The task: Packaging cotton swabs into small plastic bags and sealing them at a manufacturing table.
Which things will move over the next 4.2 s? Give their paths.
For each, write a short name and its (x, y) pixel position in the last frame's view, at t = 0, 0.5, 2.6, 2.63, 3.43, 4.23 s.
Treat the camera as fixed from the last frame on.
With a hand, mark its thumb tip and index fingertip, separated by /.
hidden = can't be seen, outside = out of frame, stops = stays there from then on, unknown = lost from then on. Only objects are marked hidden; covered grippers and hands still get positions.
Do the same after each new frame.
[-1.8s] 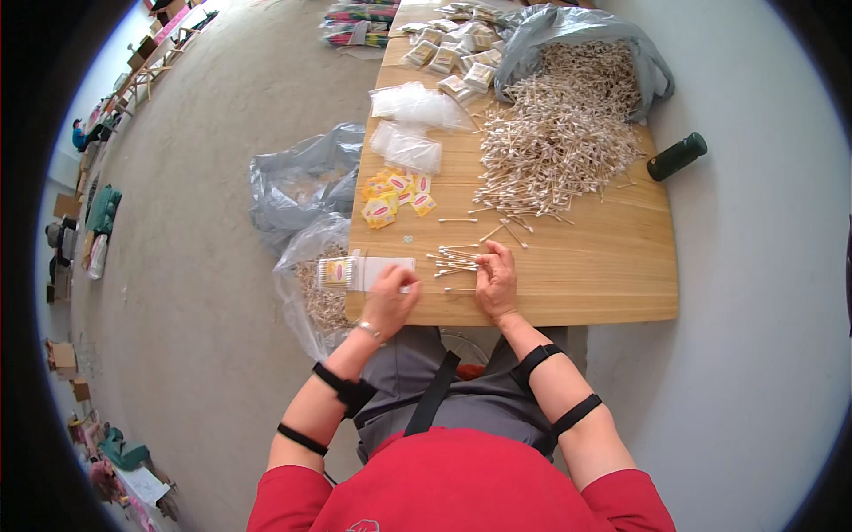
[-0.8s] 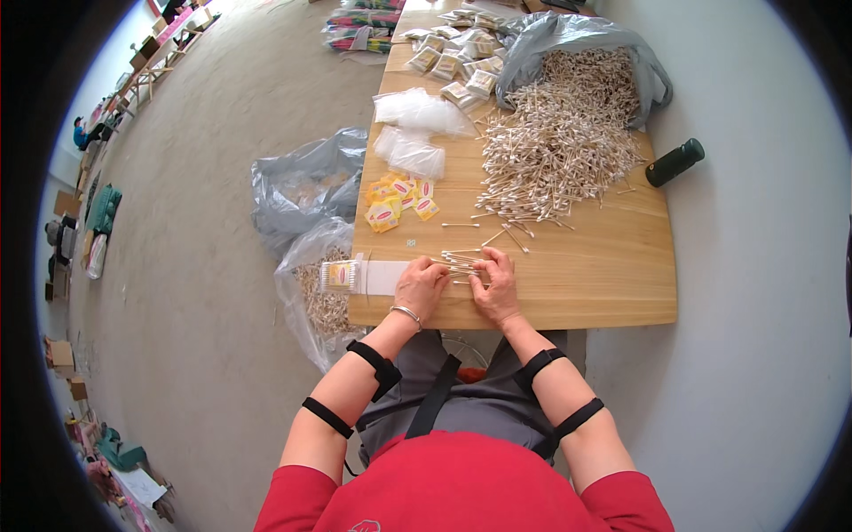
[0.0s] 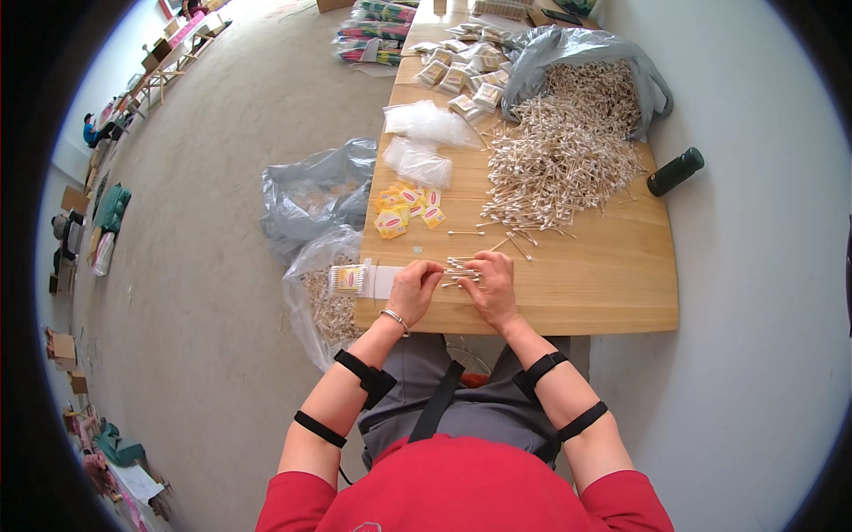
left hand: (438, 273)/(438, 268) (436, 255)/(438, 258) (460, 286)/(453, 249) (459, 287)/(454, 251) (462, 294)/(456, 259) (457, 288)/(444, 252)
right hand: (466, 277)/(471, 266) (447, 276)/(450, 276) (492, 275)/(491, 256) (489, 275)/(487, 257) (493, 268)/(486, 255) (478, 265)/(473, 256)

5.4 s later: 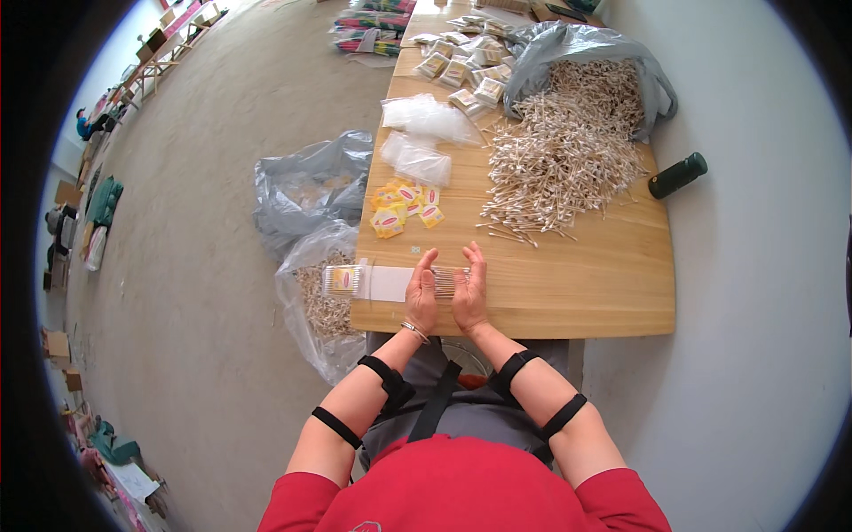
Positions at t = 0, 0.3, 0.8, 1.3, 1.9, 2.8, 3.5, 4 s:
left hand: (428, 269)/(432, 251) (411, 264)/(422, 247) (422, 260)/(429, 243) (421, 257)/(433, 242) (444, 280)/(445, 271) (317, 291)/(313, 293) (431, 294)/(428, 289) (436, 289)/(432, 286)
right hand: (460, 269)/(469, 249) (442, 294)/(455, 253) (463, 268)/(476, 238) (433, 320)/(443, 272) (442, 307)/(461, 257) (455, 294)/(460, 262) (455, 297)/(458, 291) (456, 299)/(459, 293)

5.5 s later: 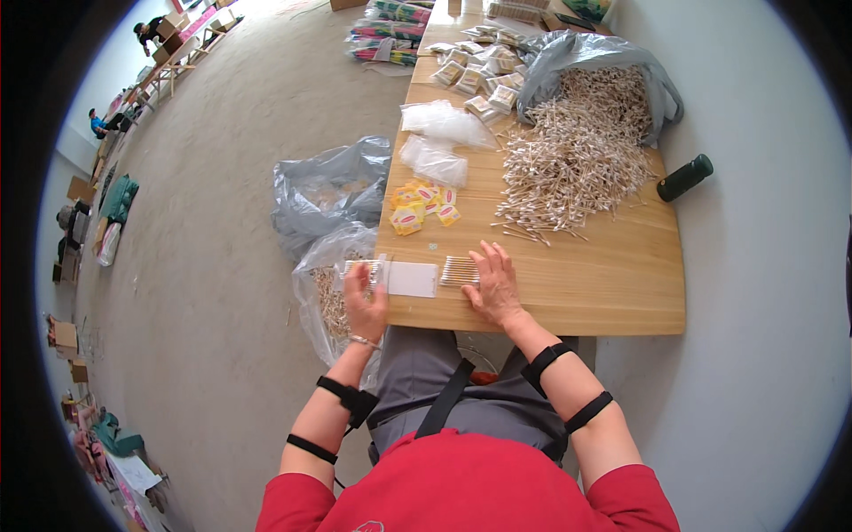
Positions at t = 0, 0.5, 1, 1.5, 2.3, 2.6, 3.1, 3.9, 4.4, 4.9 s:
left hand: (375, 287)/(359, 265) (427, 265)/(423, 243) (437, 259)/(438, 243) (421, 254)/(433, 240) (426, 256)/(438, 241) (429, 254)/(442, 240) (460, 322)/(456, 287) (464, 321)/(454, 279) (467, 313)/(455, 273) (467, 302)/(455, 266)
right hand: (465, 290)/(470, 256) (444, 313)/(459, 264) (467, 267)/(480, 237) (439, 307)/(452, 261) (456, 295)/(474, 257) (445, 311)/(466, 262) (450, 314)/(467, 262) stops

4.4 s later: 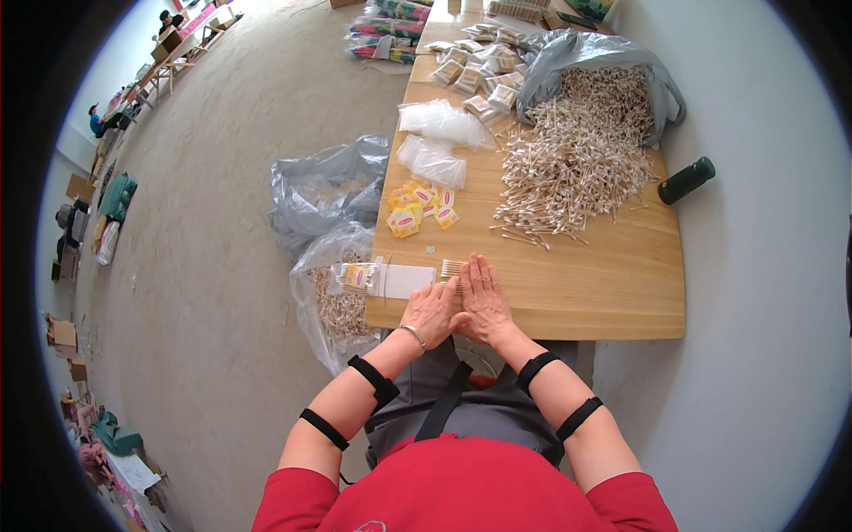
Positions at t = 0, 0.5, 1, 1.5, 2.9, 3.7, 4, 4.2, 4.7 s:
bunch of cotton swabs: (455, 273) (458, 274) (458, 274) (454, 278) (413, 281) (391, 282) (388, 280) (385, 278) (377, 280)
left hand: (467, 315)/(455, 275) (468, 305)/(456, 268) (451, 299)/(456, 265) (452, 296)/(453, 263) (377, 265)/(376, 247) (353, 264)/(364, 258) (351, 263)/(363, 259) (346, 261)/(361, 257) (339, 261)/(359, 254)

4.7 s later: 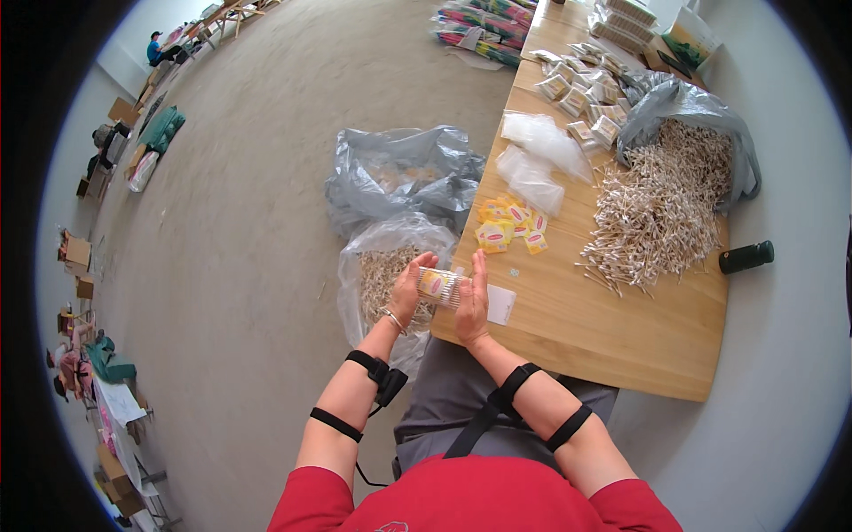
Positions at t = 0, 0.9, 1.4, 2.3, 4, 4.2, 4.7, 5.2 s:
small plastic swab bag with yellow label: (435, 285) (432, 282) (430, 280) (424, 280) (425, 274) (411, 269) (428, 278) (469, 300)
left hand: (412, 259)/(430, 254) (428, 289)/(437, 303) (435, 280)/(434, 284) (436, 287)/(436, 286) (432, 265)/(434, 275) (412, 260)/(411, 268) (428, 272)/(434, 276) (529, 360)/(533, 344)
right hand: (465, 280)/(476, 254) (445, 280)/(450, 253) (443, 275)/(442, 256) (435, 277)/(432, 260) (431, 285)/(441, 251) (419, 284)/(432, 249) (462, 255)/(443, 254) (510, 333)/(521, 323)

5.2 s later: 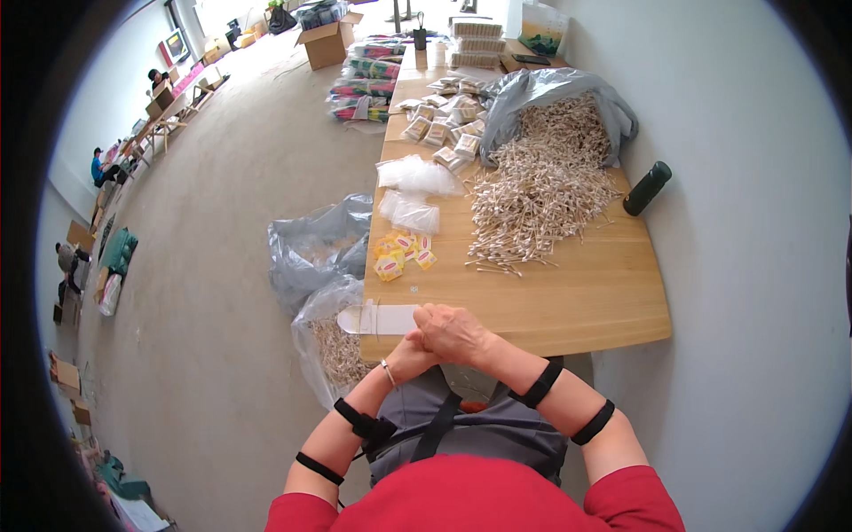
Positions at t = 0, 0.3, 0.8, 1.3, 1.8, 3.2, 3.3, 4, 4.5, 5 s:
small plastic swab bag with yellow label: (375, 319) (397, 323) (438, 330) (446, 336) (450, 332) (462, 331) (460, 330) (453, 334) (464, 333) (469, 337)
left hand: (449, 356)/(450, 343) (459, 354)/(463, 342) (458, 344)/(463, 334) (460, 349)/(462, 338) (465, 344)/(467, 333) (447, 334)/(453, 328) (446, 337)/(453, 331) (450, 331)/(450, 318) (455, 338)/(454, 326) (456, 343)/(459, 330)
right hand: (416, 335)/(424, 325) (429, 348)/(430, 331) (458, 332)/(452, 327) (464, 333)/(464, 316) (469, 328)/(468, 324) (475, 332)/(469, 324) (476, 332)/(468, 324) (471, 335)/(464, 322) (472, 335)/(466, 320) (478, 336)/(473, 329)

